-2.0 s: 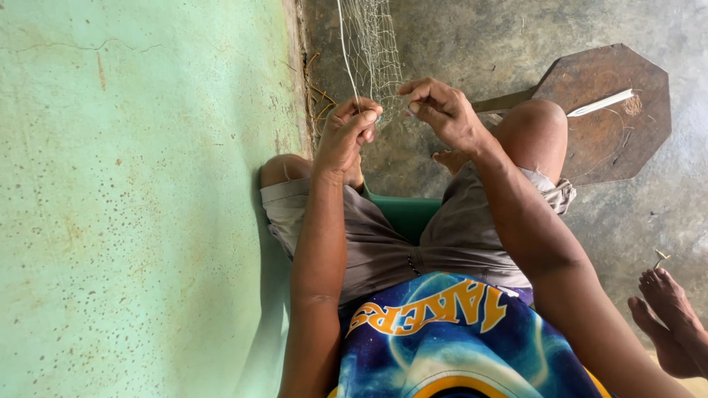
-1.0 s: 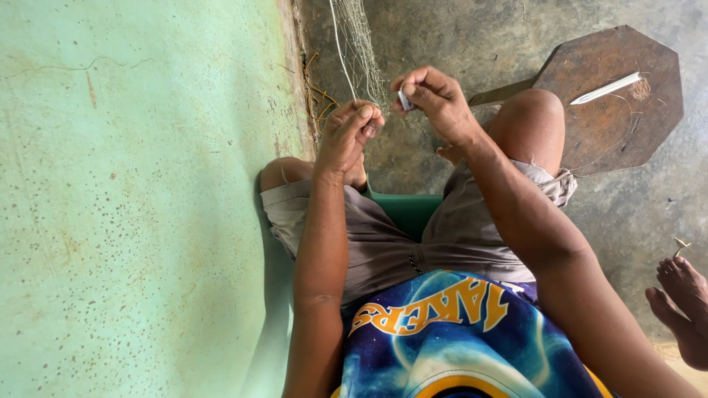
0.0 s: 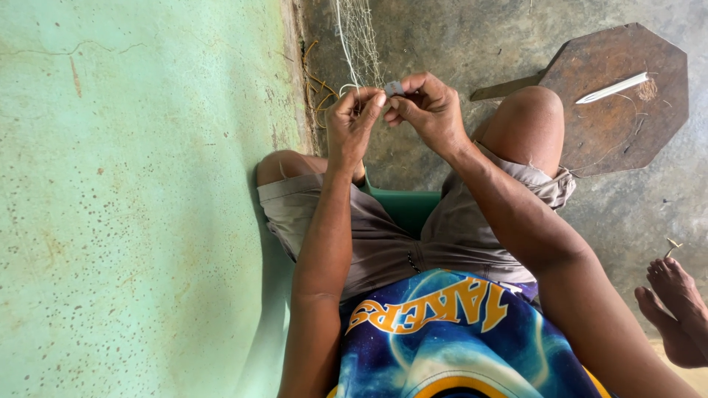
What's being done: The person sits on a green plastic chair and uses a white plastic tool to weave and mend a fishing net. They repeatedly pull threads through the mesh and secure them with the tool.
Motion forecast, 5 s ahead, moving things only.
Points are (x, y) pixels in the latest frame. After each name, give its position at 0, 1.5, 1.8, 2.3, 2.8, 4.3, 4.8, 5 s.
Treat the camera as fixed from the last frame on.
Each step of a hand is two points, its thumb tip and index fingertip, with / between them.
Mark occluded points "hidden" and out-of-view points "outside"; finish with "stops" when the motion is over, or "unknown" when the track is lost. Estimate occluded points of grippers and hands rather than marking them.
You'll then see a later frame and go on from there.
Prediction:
small razor blade: (394, 90) (392, 95) (393, 96) (394, 98) (393, 95) (620, 59) (581, 124) (581, 124)
fishing net with white edge cord: (358, 46) (361, 57) (363, 58) (358, 56) (362, 54) (339, 48) (363, 32) (361, 31)
left hand: (382, 99)/(382, 95) (380, 105)/(380, 103) (381, 106)/(381, 105) (384, 106)/(383, 109) (383, 104)/(382, 104) (348, 101)/(350, 99) (343, 97)/(342, 95) (338, 98)/(338, 98)
right hand: (393, 102)/(398, 94) (392, 96)/(388, 100) (392, 96)/(390, 101) (393, 97)/(392, 107) (393, 95)/(393, 101) (614, 56)/(627, 53) (643, 126)/(642, 119) (621, 102)/(618, 83)

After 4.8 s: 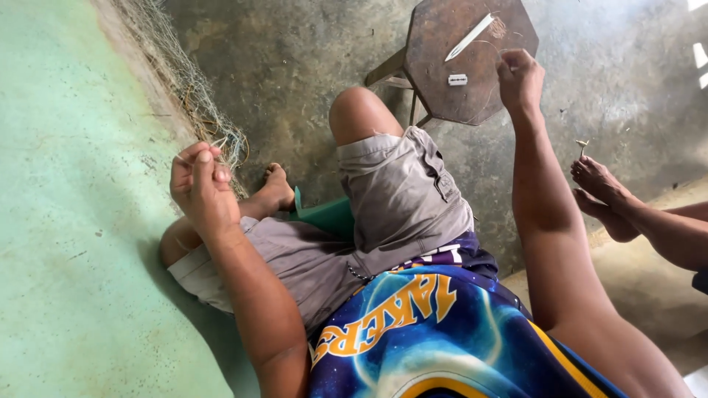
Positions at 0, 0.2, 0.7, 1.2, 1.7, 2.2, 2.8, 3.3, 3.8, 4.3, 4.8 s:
white plastic netting needle: (470, 36) (468, 38) (488, 22) (301, 123) (317, 103) (330, 116) (329, 118) (324, 124) (308, 127) (298, 124) (268, 138)
fishing net with white edge cord: (194, 83) (194, 81) (161, 101) (165, 87) (211, 72) (225, 74) (227, 79) (225, 85) (205, 90) (196, 99) (161, 114)
left hand: (206, 153)/(205, 150) (203, 154)/(203, 153) (186, 165)/(197, 152) (212, 165)/(220, 155) (220, 156)/(210, 150) (206, 146)/(208, 138) (211, 150)/(210, 146) (200, 147)/(196, 148) (179, 154)/(180, 152) (181, 161)/(177, 161) (189, 162)/(187, 160)
right hand: (501, 65)/(498, 60) (476, 51)/(467, 36) (479, 26)/(486, 23) (307, 122)/(303, 114) (326, 98)/(317, 95) (339, 112)/(328, 107) (338, 113)/(328, 110) (332, 118)/(321, 115) (317, 120)/(306, 118) (304, 119)/(295, 116) (275, 146)/(278, 139)

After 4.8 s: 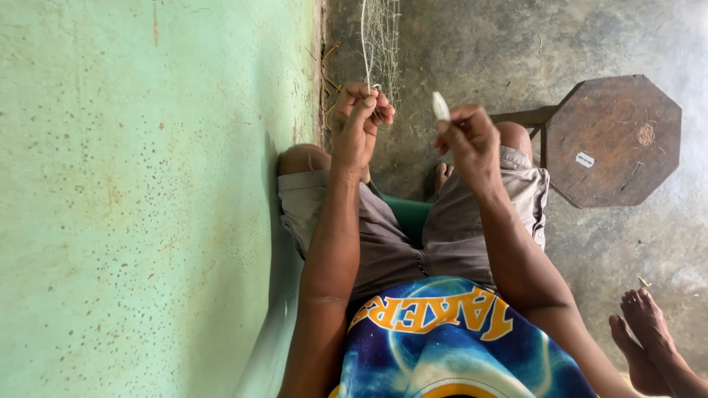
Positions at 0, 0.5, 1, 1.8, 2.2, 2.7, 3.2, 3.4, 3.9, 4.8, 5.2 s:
white plastic netting needle: (445, 114) (402, 126) (397, 117) (382, 65) (418, 38) (421, 139) (390, 159) (399, 158) (448, 96) (450, 89) (515, 41)
fishing net with white edge cord: (382, 49) (385, 56) (384, 54) (390, 19) (377, 48) (379, 54) (379, 59) (368, 59) (377, 44) (378, 44) (385, 44)
left hand: (372, 98)/(372, 95) (378, 103)/(375, 100) (375, 102)/(373, 100) (382, 105)/(386, 100) (383, 104)/(383, 95) (389, 106)/(389, 100) (397, 101)/(394, 96) (392, 100)/(391, 96) (393, 100)/(385, 86) (391, 98)/(391, 91) (386, 103)/(386, 97)
right hand: (442, 124)/(448, 119) (404, 135)/(408, 130) (397, 124)/(402, 120) (377, 65)/(382, 70) (428, 18)/(422, 19) (406, 119)/(407, 130) (377, 122)/(381, 137) (379, 130)/(382, 144) (408, 107)/(410, 111) (412, 102)/(415, 99) (512, 39)/(487, 32)

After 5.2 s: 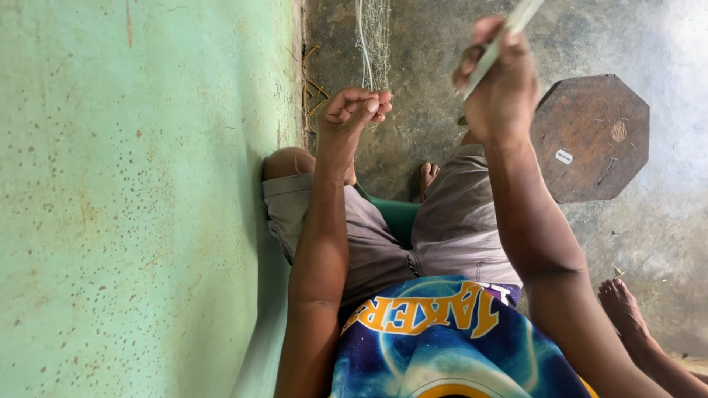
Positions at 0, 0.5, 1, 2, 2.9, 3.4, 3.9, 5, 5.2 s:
white plastic netting needle: (503, 42) (386, 174) (402, 116) (578, 52) (591, 64) (599, 72) (553, 77) (447, 131) (448, 159)
fishing net with white edge cord: (374, 44) (373, 42) (376, 39) (367, 45) (361, 52) (362, 65) (327, 62) (351, 46) (355, 44)
left hand: (376, 105)/(376, 98) (378, 107)/(376, 101) (378, 109)/(374, 103) (369, 104)/(370, 101) (372, 105)/(373, 109) (357, 110)/(355, 106) (324, 109)/(315, 108) (346, 127)/(338, 116) (354, 127)/(348, 126)
right hand: (500, 40)/(476, 33) (392, 162)/(376, 153) (403, 116)/(400, 108) (588, 46)/(572, 37) (685, 53)/(643, 67) (609, 68)/(582, 69) (554, 81)/(529, 85) (428, 150)/(435, 135) (423, 181)/(416, 169)

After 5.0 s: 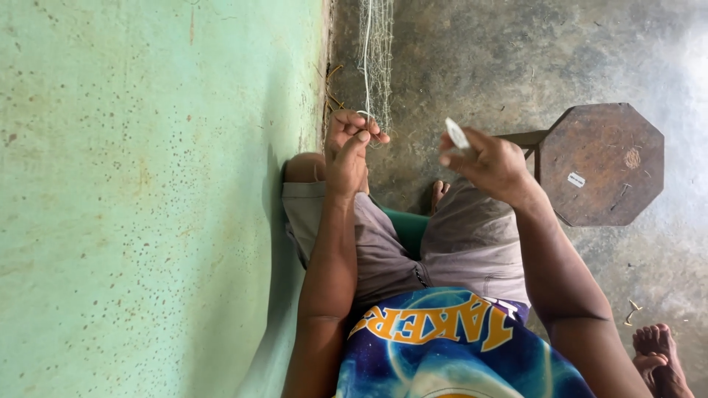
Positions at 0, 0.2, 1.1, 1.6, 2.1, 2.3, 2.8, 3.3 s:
white plastic netting needle: (461, 142) (461, 166) (411, 94) (399, 100) (382, 128) (378, 149) (428, 116) (408, 112)
fishing net with white edge cord: (376, 60) (380, 58) (372, 59) (372, 57) (367, 45) (372, 50) (373, 55) (377, 54)
left hand: (366, 132)/(360, 123) (374, 133)/(368, 132) (380, 132)/(379, 135) (373, 132)/(376, 136) (376, 133)/(375, 137) (374, 131)/(374, 135) (376, 128)/(378, 127) (376, 127)/(378, 123)
right hand: (443, 158)/(450, 146) (436, 186)/(430, 174) (415, 90)/(416, 91) (404, 100)/(397, 98) (384, 133)/(376, 113) (382, 149)/(375, 144) (431, 129)/(421, 125) (409, 112)/(400, 103)

